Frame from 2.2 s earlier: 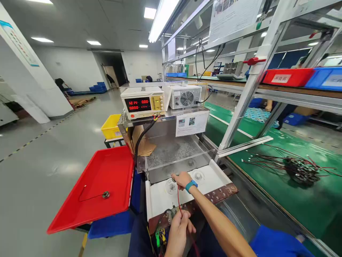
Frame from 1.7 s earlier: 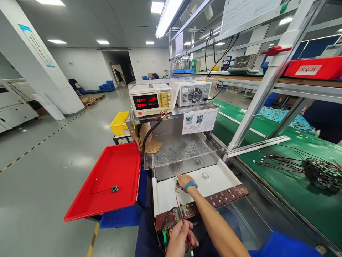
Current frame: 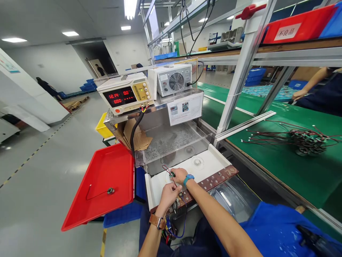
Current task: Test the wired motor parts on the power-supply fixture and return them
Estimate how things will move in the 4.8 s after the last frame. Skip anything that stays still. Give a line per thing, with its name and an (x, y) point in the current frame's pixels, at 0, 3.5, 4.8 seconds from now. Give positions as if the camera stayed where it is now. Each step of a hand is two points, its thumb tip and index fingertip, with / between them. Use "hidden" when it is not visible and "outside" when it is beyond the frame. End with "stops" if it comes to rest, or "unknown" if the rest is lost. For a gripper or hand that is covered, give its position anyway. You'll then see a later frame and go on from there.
small round motor part with red-black wire: hidden outside (168, 177)
left hand: (182, 185)/(177, 192) (188, 176)/(187, 177) (173, 222)/(189, 229)
right hand: (172, 178)/(171, 173) outside (173, 173)/(173, 171)

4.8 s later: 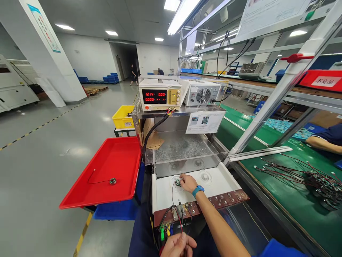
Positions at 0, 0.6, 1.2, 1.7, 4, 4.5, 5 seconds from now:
left hand: (185, 229)/(196, 243) (192, 189)/(188, 196) (189, 194)/(185, 199) (188, 196)/(185, 201) unknown
right hand: (181, 180)/(180, 178) (177, 185)/(177, 180) (177, 184)/(177, 179) (177, 184)/(178, 179) (318, 201)/(313, 198) outside outside

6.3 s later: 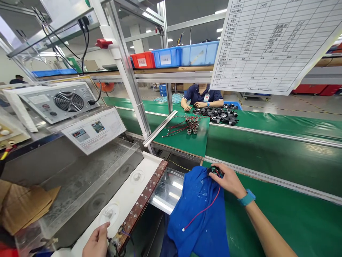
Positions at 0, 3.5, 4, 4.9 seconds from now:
black pump housing with red wire: (216, 171) (209, 181) stops
left hand: (103, 224)/(109, 225) (143, 213)/(133, 194) outside (89, 238)/(98, 238)

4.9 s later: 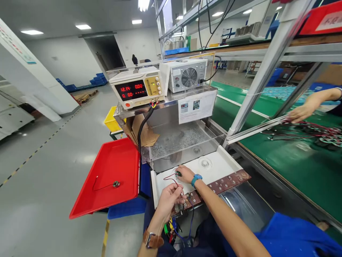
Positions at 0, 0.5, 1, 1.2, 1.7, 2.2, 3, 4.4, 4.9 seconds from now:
left hand: (183, 187)/(182, 189) (190, 184)/(185, 187) (190, 185)/(184, 189) (190, 186)/(184, 190) (188, 185)/(184, 190) stops
right hand: (178, 177)/(175, 173) (179, 177)/(176, 172) (179, 177)/(176, 172) (179, 176)/(176, 172) (179, 177)/(175, 172) (179, 177)/(176, 173) (179, 177)/(176, 175) outside unknown

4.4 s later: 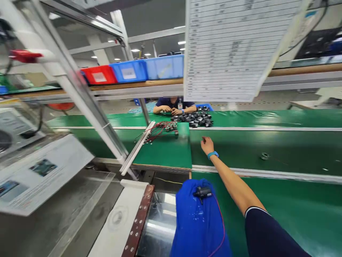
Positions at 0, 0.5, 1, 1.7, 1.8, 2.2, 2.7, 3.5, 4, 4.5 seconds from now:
small round motor part with red-black wire: (265, 156) (234, 169) (140, 210) outside outside outside outside outside outside outside
right hand: (204, 141)/(203, 137) (253, 156)/(255, 154) (152, 204)/(148, 188) outside outside outside outside outside outside outside

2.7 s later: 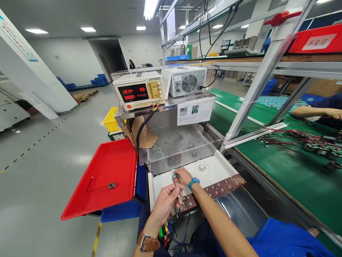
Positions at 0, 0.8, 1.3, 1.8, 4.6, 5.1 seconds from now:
small round motor part with red-black wire: (175, 176) (177, 176) (177, 175) (176, 176) hidden (339, 172)
left hand: (180, 187)/(184, 188) (188, 186)/(182, 192) (186, 188)/(183, 194) (185, 189)/(182, 194) (183, 183)/(182, 183) unknown
right hand: (176, 180)/(173, 174) (174, 180)/(174, 175) (174, 180)/(175, 175) (174, 181)/(174, 176) (318, 153)/(314, 155) (337, 246)/(336, 245)

